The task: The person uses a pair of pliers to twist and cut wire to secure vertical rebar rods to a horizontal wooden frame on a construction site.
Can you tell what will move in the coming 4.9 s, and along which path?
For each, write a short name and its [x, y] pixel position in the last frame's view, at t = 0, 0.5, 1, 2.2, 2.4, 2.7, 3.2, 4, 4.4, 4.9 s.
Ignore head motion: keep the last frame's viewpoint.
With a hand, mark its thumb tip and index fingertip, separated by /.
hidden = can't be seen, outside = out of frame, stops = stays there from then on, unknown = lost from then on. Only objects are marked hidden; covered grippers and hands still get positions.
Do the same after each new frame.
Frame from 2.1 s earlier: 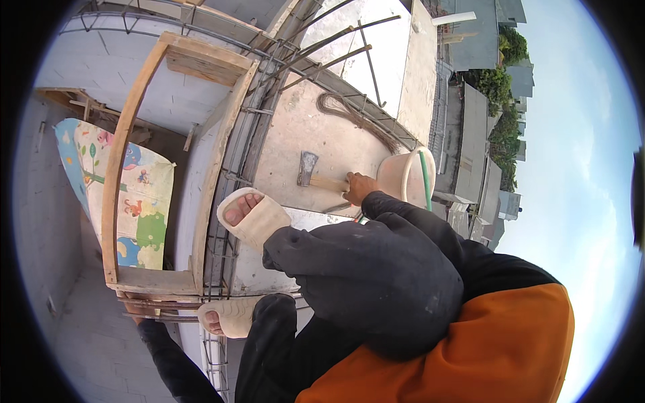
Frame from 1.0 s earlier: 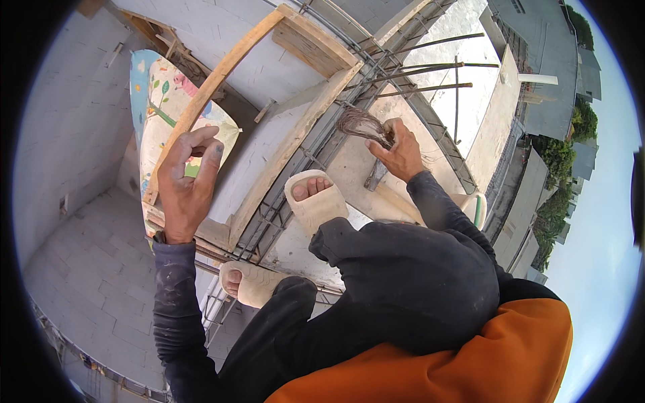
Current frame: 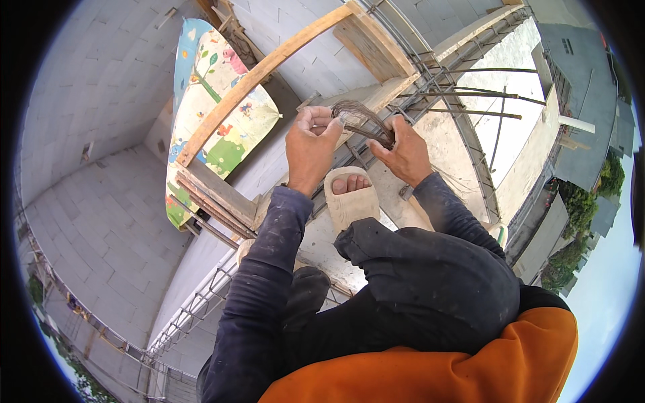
looped bundle of tie wire: [375, 126] [370, 124] [353, 128] [420, 169] stops
thin strand of tie wire: hidden hidden hidden [100, 223] [55, 190] [77, 182] [289, 47] [256, 131] [318, 81] [298, 111]
left hand: [337, 121]/[328, 114] [326, 121]/[318, 114] [288, 110]/[285, 101] unknown
right hand: [373, 144]/[388, 129] [368, 140]/[383, 120] [352, 149]/[365, 126] [154, 132]/[174, 63] [72, 178]/[97, 146] [85, 173]/[112, 147] outside [355, 122]/[358, 125] [369, 96]/[376, 94] [395, 72]/[400, 68]

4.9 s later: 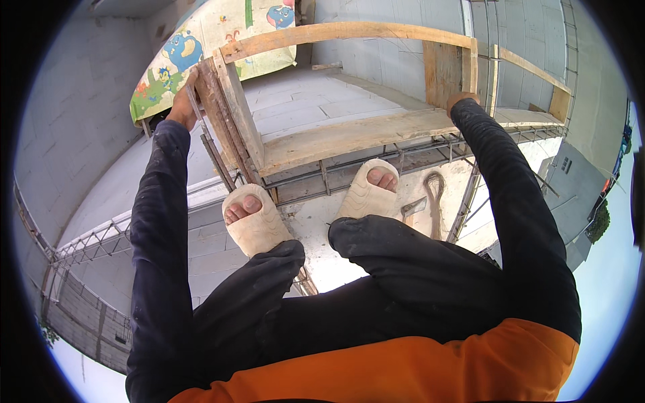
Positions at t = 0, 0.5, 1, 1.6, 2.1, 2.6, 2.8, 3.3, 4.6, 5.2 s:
thin strand of tie wire: [351, 79] [314, 94] [289, 75] [250, 76] [228, 92] [220, 116] [228, 130] [227, 126] stops
left hand: [195, 68]/[209, 78] [193, 81]/[205, 85] [200, 99]/[215, 101] [196, 84]/[210, 80] [182, 114]/[187, 114] [194, 133]/[190, 132] [209, 141]/[205, 137] [221, 133]/[223, 122] [208, 141]/[208, 139] [198, 141]/[200, 141]
right hand: [452, 108]/[456, 107] [359, 103]/[359, 102] [328, 83]/[331, 82] [259, 76]/[251, 74] [254, 83]/[258, 93] [244, 119]/[248, 122] [245, 126]/[251, 126] [237, 128]/[238, 130] [240, 119]/[274, 118] [250, 112]/[260, 114]

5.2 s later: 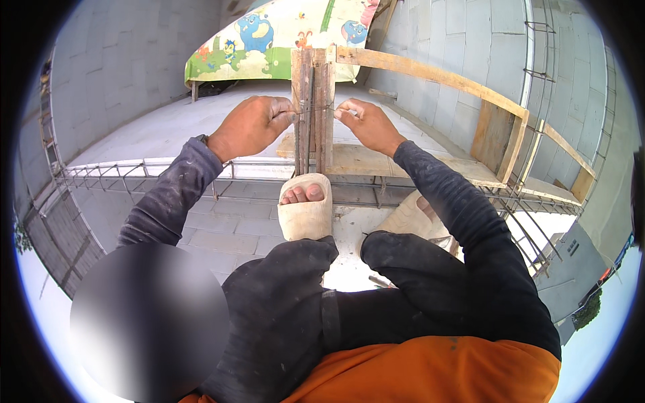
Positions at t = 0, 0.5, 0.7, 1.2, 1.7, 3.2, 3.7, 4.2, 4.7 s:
thin strand of tie wire: [317, 111] [322, 104] [323, 101] [327, 94] [337, 110] [331, 103] [337, 102] [335, 97] [335, 97]
left hand: [292, 117]/[289, 117] [352, 78]/[355, 78] [363, 70]/[369, 66] [323, 111]/[322, 99] [328, 109]/[325, 104] [318, 89]/[318, 85] [320, 88]/[318, 88] [327, 90]/[320, 95] [324, 93]/[320, 92]
right hand: [339, 112]/[344, 117] [321, 122]/[321, 120] [321, 119]/[321, 116] [325, 104]/[339, 106] [352, 118]/[362, 115] [337, 92]/[350, 95] [358, 100]/[364, 112] [347, 59]/[361, 49] [346, 56]/[358, 41]

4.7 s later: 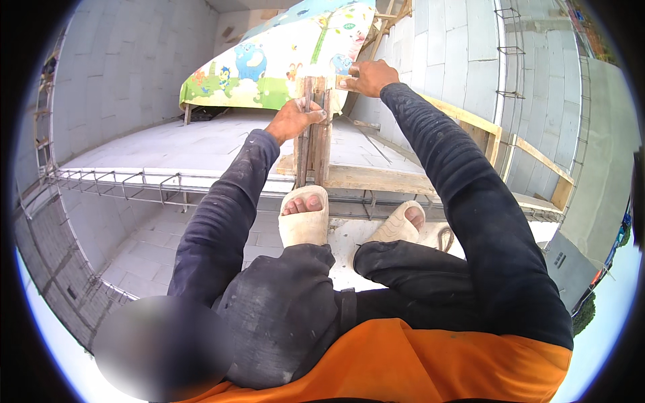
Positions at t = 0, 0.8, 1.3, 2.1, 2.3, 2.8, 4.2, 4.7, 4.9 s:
thin strand of tie wire: [335, 117] [336, 125] [329, 130] [333, 138] [330, 142] [334, 136] stops
left hand: [322, 116]/[319, 116] [322, 118]/[319, 111] [323, 120]/[320, 112] [325, 122]/[315, 107] [327, 125]/[312, 105] [299, 103]/[297, 99] [305, 93]/[309, 100] [286, 85]/[291, 92] [286, 80]/[287, 89]
right hand: [342, 85]/[352, 72] [335, 132]/[342, 134] [330, 134]/[334, 140] [337, 140]/[334, 148] [324, 143]/[323, 153] [340, 130]/[344, 126] [322, 76]/[334, 71] [456, 108]/[461, 94] [560, 252]/[542, 245]

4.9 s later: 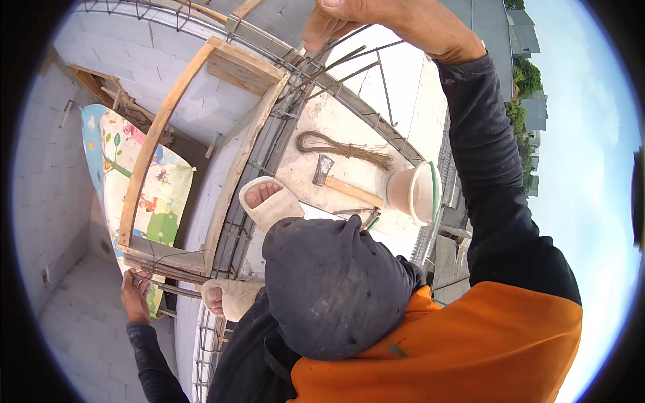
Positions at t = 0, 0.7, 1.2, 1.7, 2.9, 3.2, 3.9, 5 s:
metal pliers with orange bands: [365, 216] hidden hidden [267, 148] [164, 232] [168, 227] [172, 226] [196, 211]
left hand: [127, 272]/[135, 269] [145, 270]/[138, 270] [152, 289]/[138, 282] [166, 248]/[169, 240] [167, 244]/[171, 229] [149, 238]/[162, 224] [155, 241]/[163, 236] [176, 237]/[191, 226]
right hand: [345, 13]/[327, 42] [362, 208]/[363, 223] [361, 194]/[360, 204] [283, 161]/[273, 156] [176, 224]/[175, 212] [178, 210]/[174, 205] [181, 219]/[178, 211] [208, 218]/[225, 197]

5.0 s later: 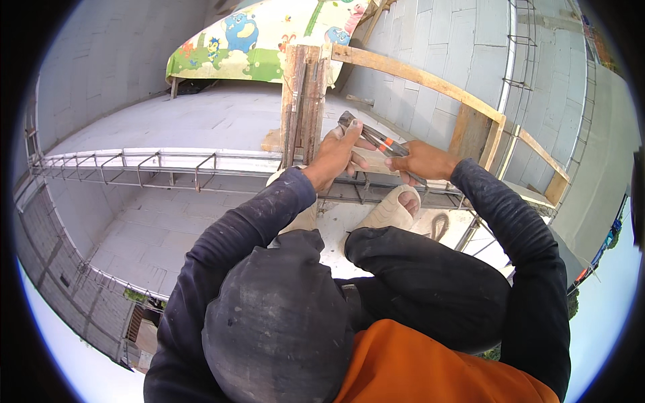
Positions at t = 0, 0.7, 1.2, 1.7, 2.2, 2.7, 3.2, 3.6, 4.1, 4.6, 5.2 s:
metal pliers with orange bands: [379, 141] [403, 152] [399, 160] [398, 155] [401, 155] [441, 209] [421, 229] [426, 230] [425, 236] [426, 235] [431, 234]
left hand: [358, 125]/[362, 136] [341, 28]/[338, 21] [296, 64]/[285, 66] [288, 65]/[283, 65] [285, 97]/[284, 86] [336, 71]/[361, 45] [364, 71]/[363, 53] [384, 75]/[380, 56] [395, 76]/[388, 58] stops
right hand: [387, 162]/[404, 173] [400, 166]/[403, 184] [397, 180]/[402, 196] [397, 173]/[400, 189] [393, 168]/[393, 183] [423, 217]/[429, 221] [407, 231]/[408, 239] [411, 235]/[414, 245] [410, 240]/[419, 247] [410, 238]/[421, 245] [473, 180]/[477, 175]

